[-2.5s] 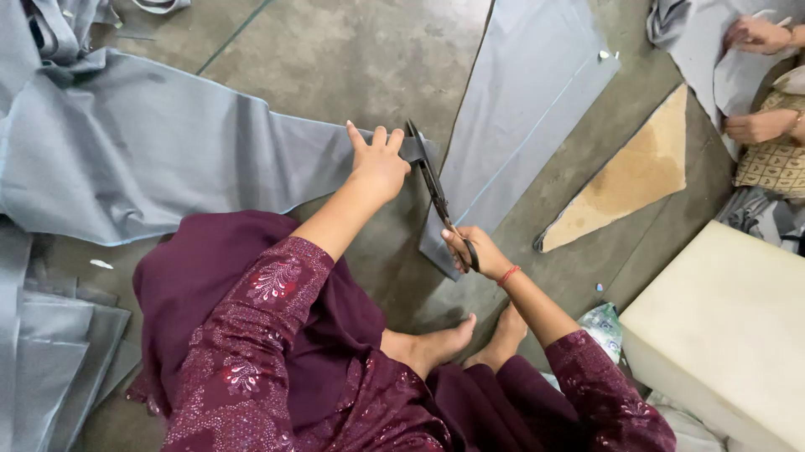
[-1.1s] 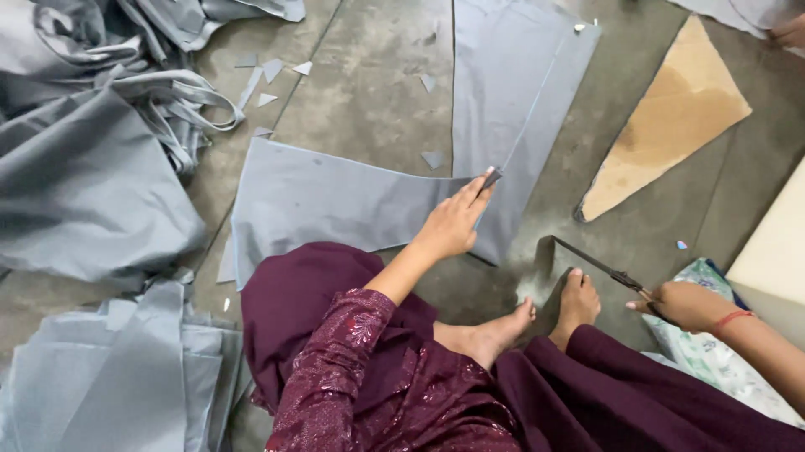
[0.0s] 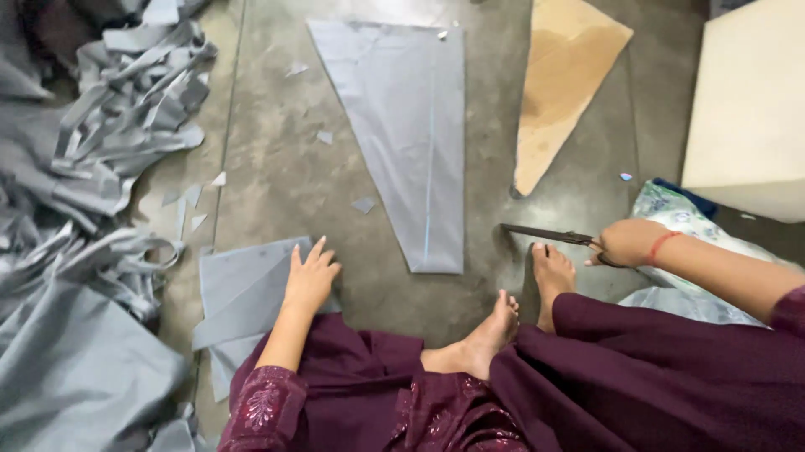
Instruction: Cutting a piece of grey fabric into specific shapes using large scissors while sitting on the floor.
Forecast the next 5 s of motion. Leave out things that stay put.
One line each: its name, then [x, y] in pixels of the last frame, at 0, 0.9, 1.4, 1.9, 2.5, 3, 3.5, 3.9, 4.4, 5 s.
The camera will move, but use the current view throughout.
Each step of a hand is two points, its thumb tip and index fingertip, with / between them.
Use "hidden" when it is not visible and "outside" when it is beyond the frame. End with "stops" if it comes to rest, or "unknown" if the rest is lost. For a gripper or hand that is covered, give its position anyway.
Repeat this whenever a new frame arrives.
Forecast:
large black scissors: [572, 237] hidden hidden [579, 223] [568, 224] [584, 238] [588, 231] [564, 240] [534, 239] [508, 231]
tapered grey fabric panel: [252, 295] [42, 320] outside [225, 351] stops
grey fabric panel with blue chalk lines: [405, 132] [405, 132] [405, 132] [405, 132] [418, 96] [421, 95] [346, 109] [331, 110] [342, 119] [351, 120]
left hand: [326, 275]/[337, 265] [41, 342]/[27, 344] outside [186, 367]/[131, 368] [426, 172]/[406, 139] [434, 151]/[415, 115] [397, 151]/[359, 134] [388, 150]/[348, 137] [463, 237]/[446, 222] [468, 220]/[467, 215]

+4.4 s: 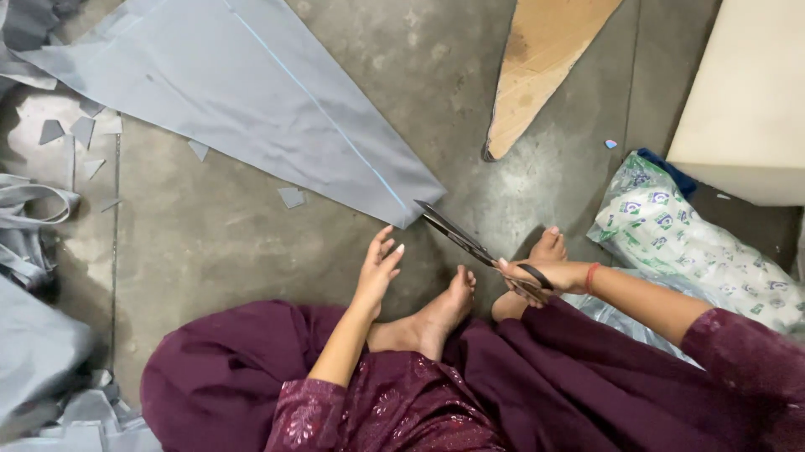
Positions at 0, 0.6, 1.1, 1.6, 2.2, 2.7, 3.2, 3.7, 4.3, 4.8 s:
large black scissors: [481, 255] [452, 243] [450, 248] [446, 252] [420, 222] [403, 202] [402, 201] [383, 176] [388, 178] [405, 194]
grey fabric panel with blue chalk lines: [239, 94] [255, 91] [255, 98] [253, 91] [248, 88] [241, 89] [248, 87] [249, 91] [257, 90] [269, 106]
left hand: [400, 247]/[384, 223] [410, 221]/[411, 212] [413, 227]/[404, 208] [413, 230]/[398, 208] [414, 235]/[400, 210] [416, 239]/[402, 214] [417, 240]/[404, 214] [419, 242]/[407, 218] [422, 246]/[409, 224] [432, 259]/[420, 238]
right hand: [502, 262]/[515, 293] [471, 261]/[475, 285] [465, 273]/[476, 291] [458, 269]/[472, 292] [433, 241]/[450, 268] [415, 222]/[430, 247] [408, 222]/[425, 241] [392, 192]/[411, 218] [394, 199]/[411, 218] [414, 216]/[427, 232]

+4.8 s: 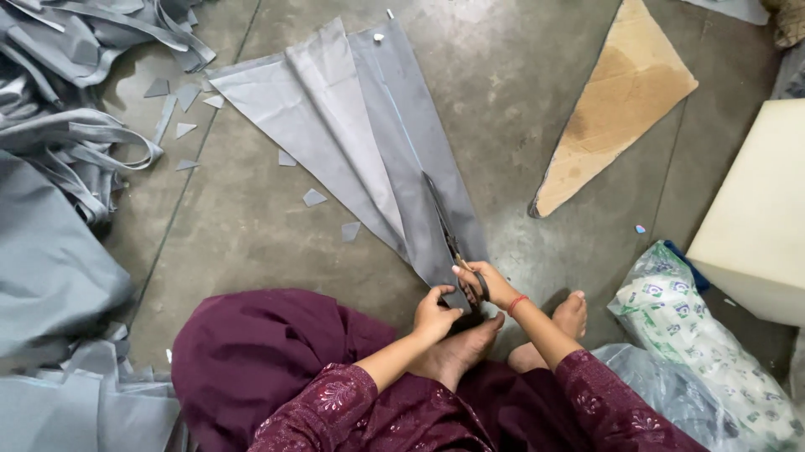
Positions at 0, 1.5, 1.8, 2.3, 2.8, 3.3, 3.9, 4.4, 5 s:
left hand: [460, 311]/[451, 288] [329, 119]/[290, 89] [296, 96]/[250, 72] [314, 75]/[272, 41] [273, 53]/[221, 2] [277, 64]/[217, 26] [276, 61]/[262, 50] [272, 58]/[238, 30] [304, 59]/[271, 28]

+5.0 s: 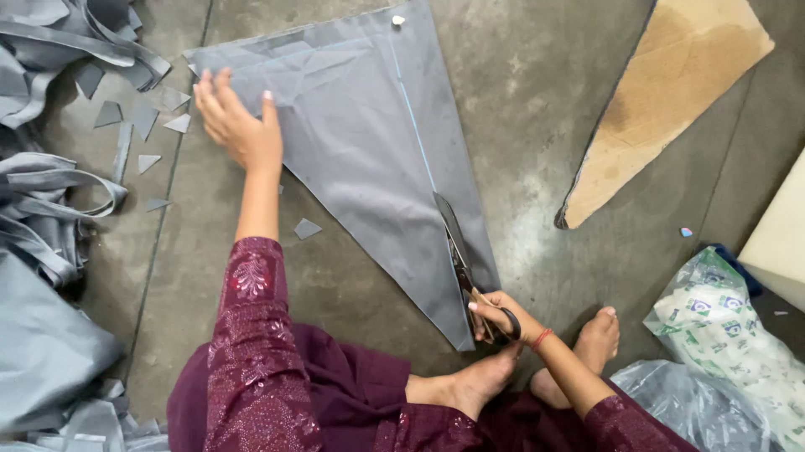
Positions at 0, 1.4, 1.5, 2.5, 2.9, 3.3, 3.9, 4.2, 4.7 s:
large black scissors: [462, 272] [456, 261] [453, 258] [439, 225] [433, 204] [428, 199] [417, 163] [414, 162] [409, 132]
grey fabric panel with blue chalk lines: [362, 151] [338, 146] stops
left hand: [268, 97]/[222, 71] [441, 316]/[428, 260] [437, 315]/[428, 262] [436, 298]/[428, 271] [438, 298]/[433, 270] [440, 298]/[444, 261] [439, 301]/[446, 268] [440, 300]/[446, 267] [440, 316]/[447, 278]
right hand: [471, 302]/[482, 322] [468, 288]/[464, 311] [461, 283]/[458, 306] [441, 247]/[447, 278] [431, 221]/[443, 253] [429, 219]/[441, 252] [415, 180]/[428, 217] [412, 182]/[429, 215] [406, 148]/[423, 191]

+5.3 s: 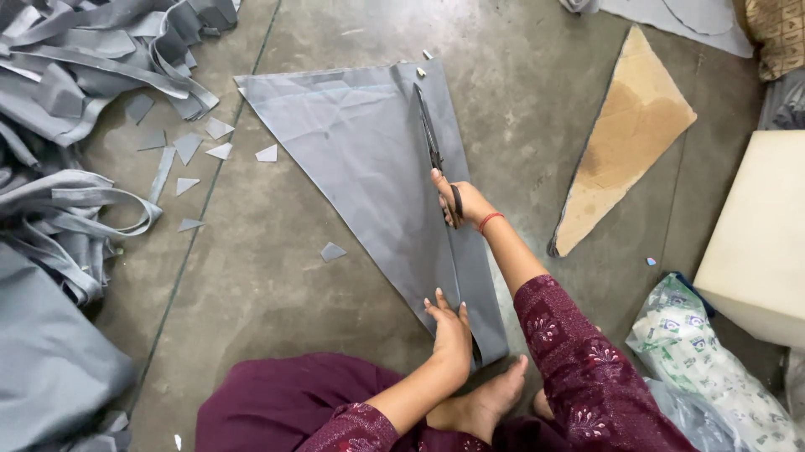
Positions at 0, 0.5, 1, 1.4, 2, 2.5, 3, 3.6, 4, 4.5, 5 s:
large black scissors: [435, 157] [426, 136] [425, 141] [425, 137] [424, 138] [428, 136] [476, 158] [571, 216] [572, 251] [564, 259] [544, 264]
grey fabric panel with blue chalk lines: [377, 172] [377, 172] [377, 172] [377, 172] [377, 172] [377, 172] [431, 177] [534, 200] [531, 207] [522, 214] [490, 212]
long grey fabric strip: hidden hidden hidden hidden hidden [461, 142] [461, 142] [539, 310] [551, 337] [602, 367] [602, 367]
left hand: [455, 334]/[460, 299] [453, 344]/[458, 303] [451, 336]/[457, 303] [449, 343]/[458, 309] [448, 340]/[456, 310] [449, 342]/[458, 307] [445, 349]/[453, 319] [448, 357]/[457, 323] [432, 332]/[423, 304] [409, 331]/[401, 330] [339, 306]/[331, 301]
right hand: [432, 168]/[443, 205] [421, 149]/[435, 185] [416, 158]/[430, 189] [416, 149]/[429, 183] [414, 154]/[429, 185] [407, 173]/[432, 179] [457, 182]/[477, 192] [550, 227]/[552, 251] [555, 256]/[550, 276] [554, 267]/[543, 287] [543, 280]/[537, 306]

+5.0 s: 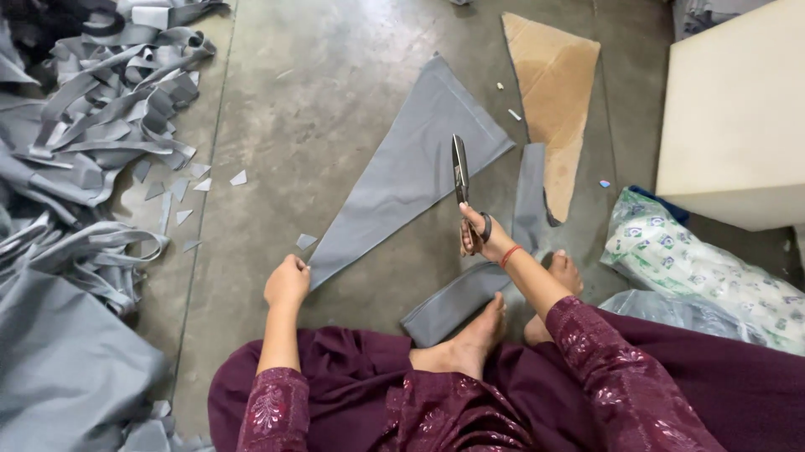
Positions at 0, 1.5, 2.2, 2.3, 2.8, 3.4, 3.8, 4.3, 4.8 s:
large black scissors: [462, 191] [359, 295] [377, 306] [384, 309] [391, 308] [387, 308] [388, 306] [413, 272] [441, 250]
grey fabric panel with blue chalk lines: [409, 161] [423, 164] [423, 169] [423, 169] [417, 160] [412, 160] [344, 187] [330, 186] [330, 185]
small grey fabric triangle: hidden hidden [310, 314] [309, 318] [236, 86] stops
left hand: [306, 270]/[300, 268] [306, 295]/[289, 285] [302, 317]/[292, 302] [303, 321]/[297, 305] [321, 254]/[306, 243] [303, 252]/[289, 250] [228, 245]/[190, 236] [354, 246]/[333, 214] [379, 258]/[365, 216]
right hand: [463, 204]/[467, 230] [375, 310]/[403, 310] [392, 325]/[417, 318] [405, 328]/[423, 318] [412, 325]/[424, 316] [410, 330]/[420, 317] [408, 330]/[412, 312] [427, 285]/[441, 317] [465, 250]/[449, 288]

